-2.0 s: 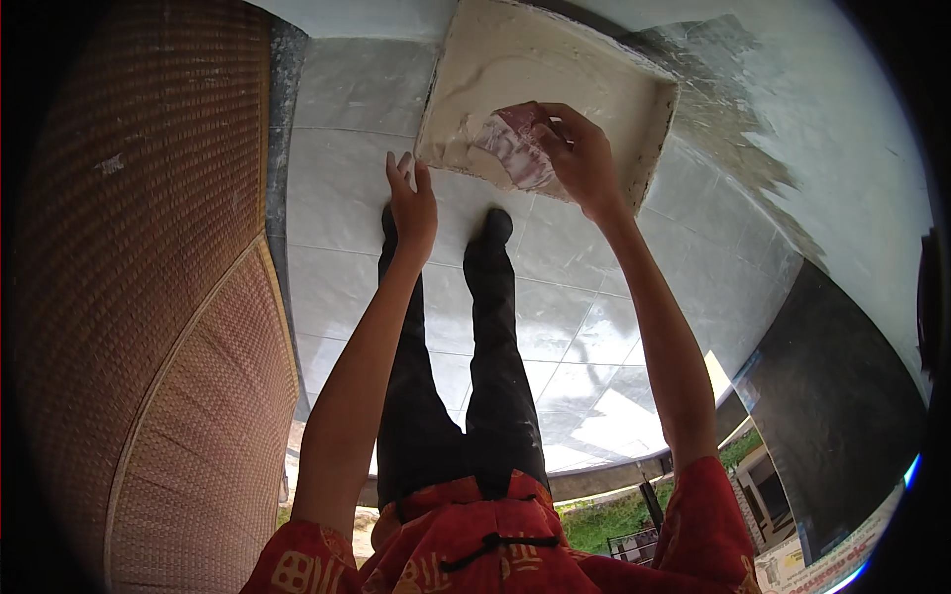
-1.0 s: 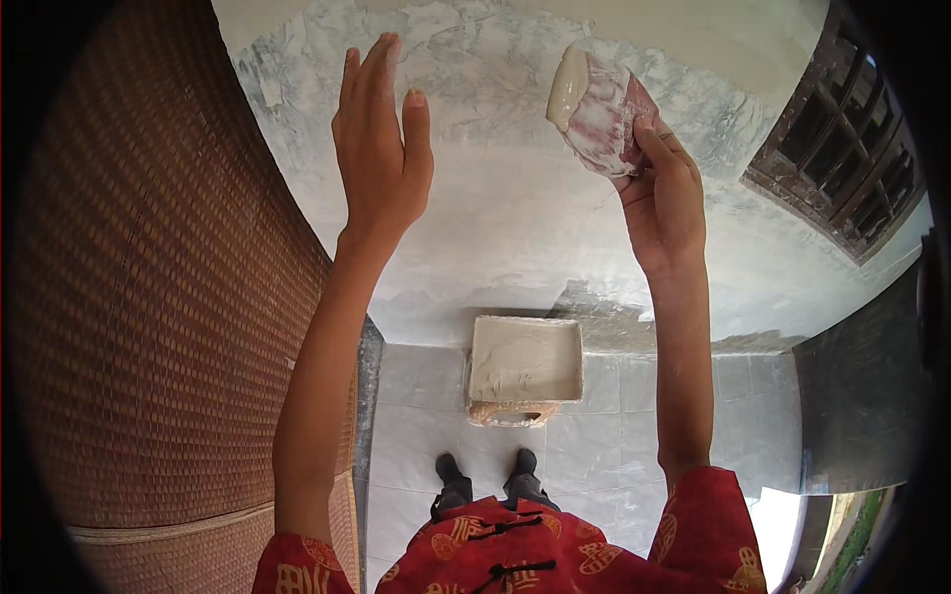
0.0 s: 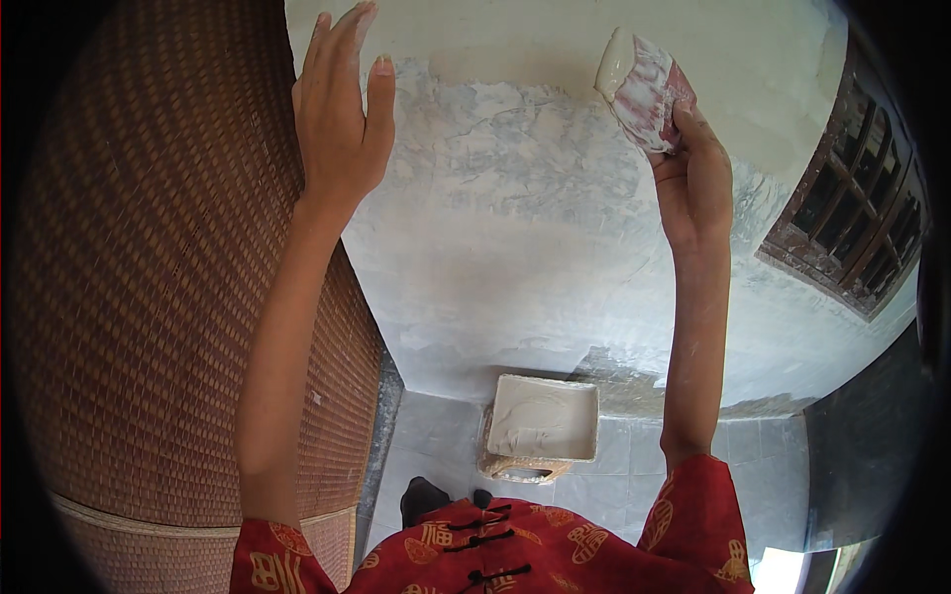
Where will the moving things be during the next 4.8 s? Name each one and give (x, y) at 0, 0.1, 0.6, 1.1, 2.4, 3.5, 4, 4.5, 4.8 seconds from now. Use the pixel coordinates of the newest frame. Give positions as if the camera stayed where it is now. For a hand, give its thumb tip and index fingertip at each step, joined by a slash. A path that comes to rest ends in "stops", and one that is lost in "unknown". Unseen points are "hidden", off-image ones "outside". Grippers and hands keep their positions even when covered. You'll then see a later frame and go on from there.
dark red plastic putty scraper: (646, 94) (639, 91) (562, 61) (417, 71) (421, 155) (486, 58) (447, 51) (434, 77) (435, 78)
left hand: (389, 63)/(368, 10) (394, 67)/(378, 13) (367, 58)/(362, 21) (367, 80)/(360, 49) (370, 69)/(364, 40) (367, 61)/(358, 33) (366, 58)/(357, 30) unknown
right hand: (686, 104)/(663, 88) (677, 102)/(655, 88) (599, 59)/(582, 53) (439, 89)/(424, 70) (438, 173)/(422, 152) (500, 58)/(515, 32) (463, 48)/(477, 24) (466, 72)/(474, 47) (461, 73)/(470, 45)

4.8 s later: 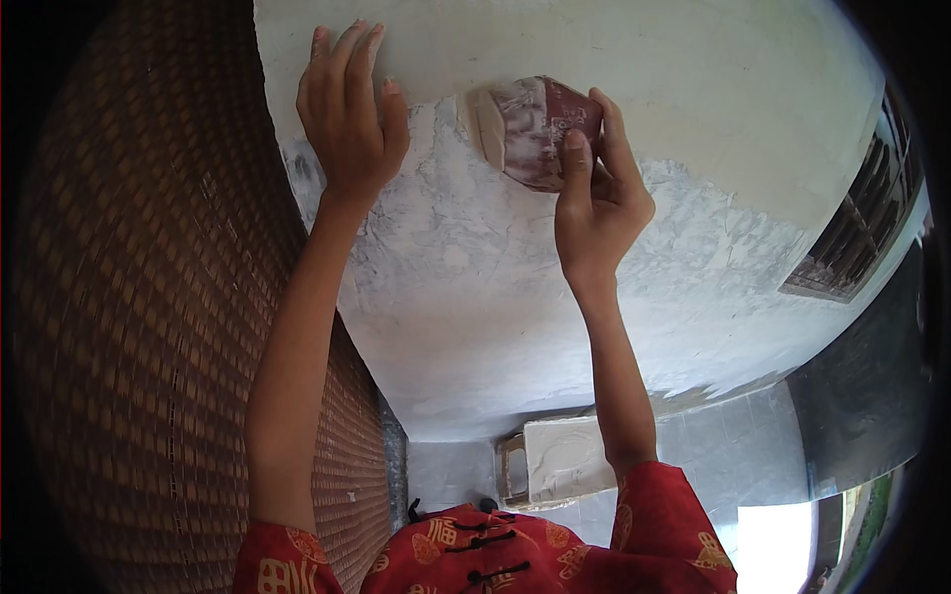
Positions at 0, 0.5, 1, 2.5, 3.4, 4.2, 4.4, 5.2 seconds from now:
dark red plastic putty scraper: (536, 132) (509, 115) (531, 129) (646, 159) (665, 142) (551, 149) (629, 163) (547, 116)
right hand: (581, 131)/(604, 93) (547, 118)/(565, 78) (575, 134)/(598, 102) (683, 171)/(699, 147) (681, 152)/(703, 129) (597, 157)/(616, 127) (652, 171)/(671, 144) (593, 122)/(614, 91)

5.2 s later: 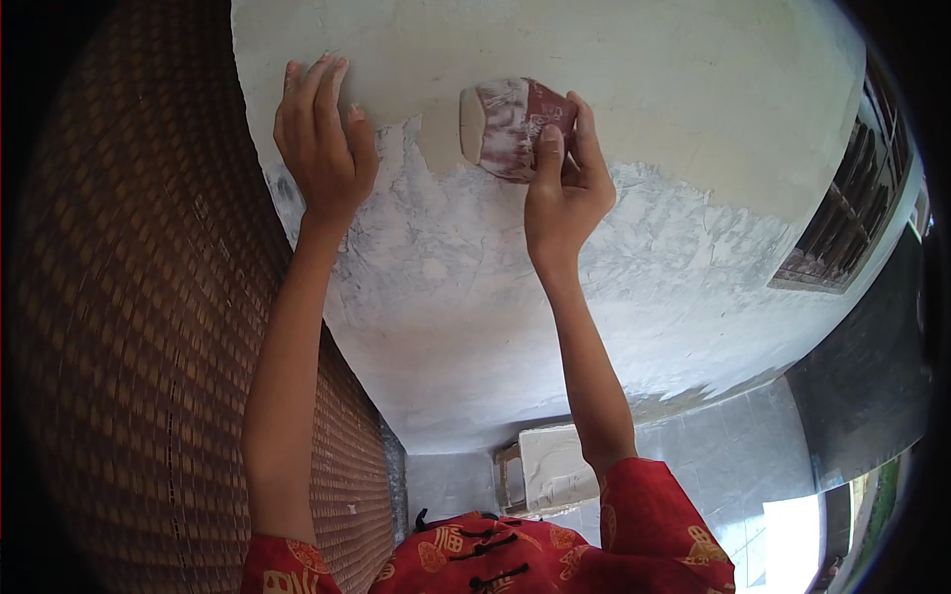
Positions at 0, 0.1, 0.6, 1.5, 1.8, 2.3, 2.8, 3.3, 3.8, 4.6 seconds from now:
dark red plastic putty scraper: (516, 129) (616, 143) (546, 151) (552, 110) (481, 109) (557, 107) (532, 138) (469, 142) (481, 152) (532, 135)
right hand: (561, 132)/(581, 100) (649, 152)/(667, 130) (585, 158)/(604, 130) (583, 113)/(605, 82) (531, 108)/(548, 72) (585, 109)/(607, 77) (562, 139)/(581, 103) (524, 137)/(538, 101) (526, 150)/(540, 115) (580, 140)/(600, 109)

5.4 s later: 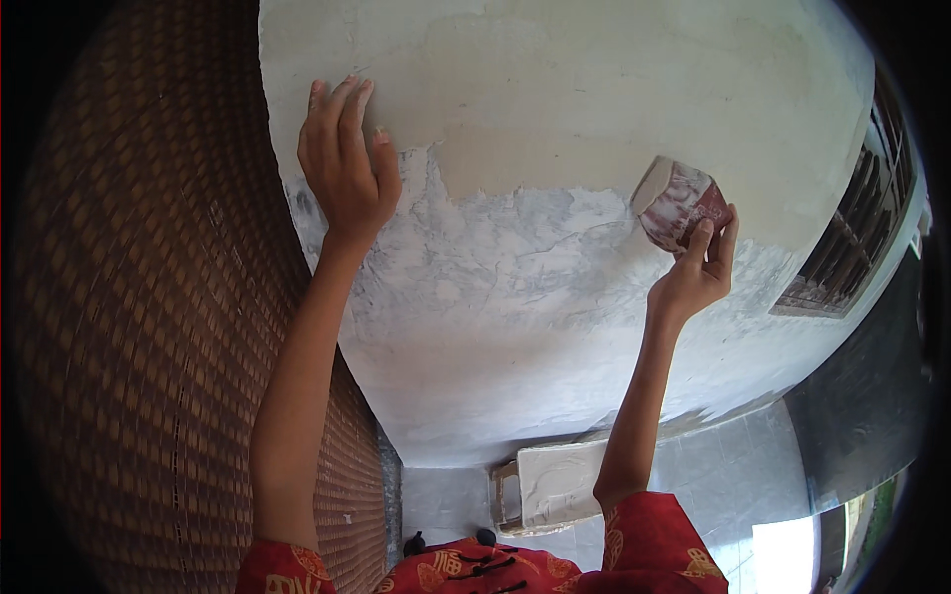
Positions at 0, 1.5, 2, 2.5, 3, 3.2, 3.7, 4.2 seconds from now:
dark red plastic putty scraper: (678, 206) (533, 154) (553, 163) (659, 180) (586, 179) (518, 160) (515, 151) (509, 189)
right hand: (706, 218)/(722, 199) (577, 159)/(595, 127) (601, 172)/(622, 140) (688, 192)/(703, 172) (618, 190)/(640, 161) (564, 164)/(582, 132) (555, 156)/(575, 122) (554, 193)/(572, 161)

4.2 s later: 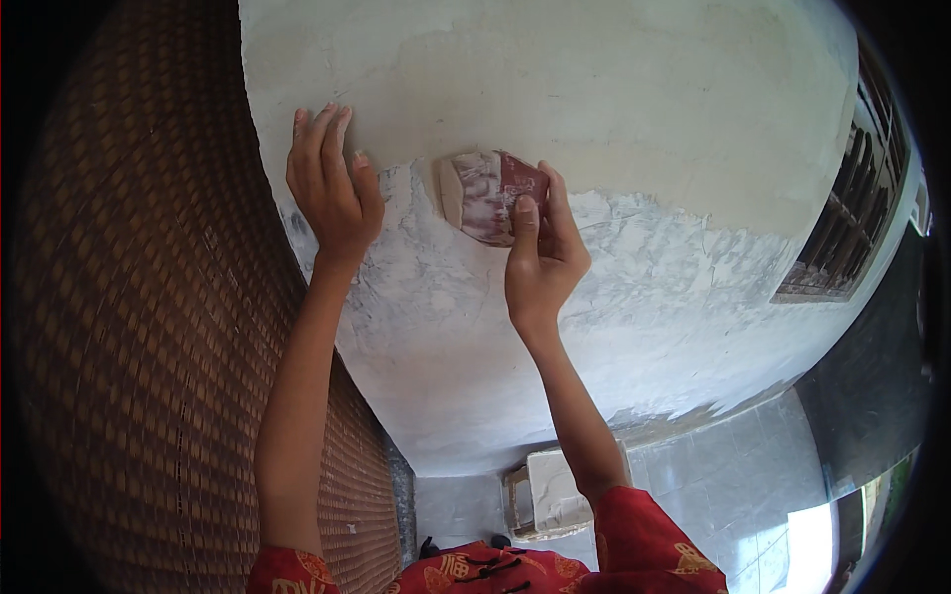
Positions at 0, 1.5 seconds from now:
dark red plastic putty scraper: (493, 198) (682, 210)
left hand: (360, 153)/(346, 109) (406, 189)/(385, 125)
right hand: (538, 199)/(555, 166) (724, 226)/(743, 198)

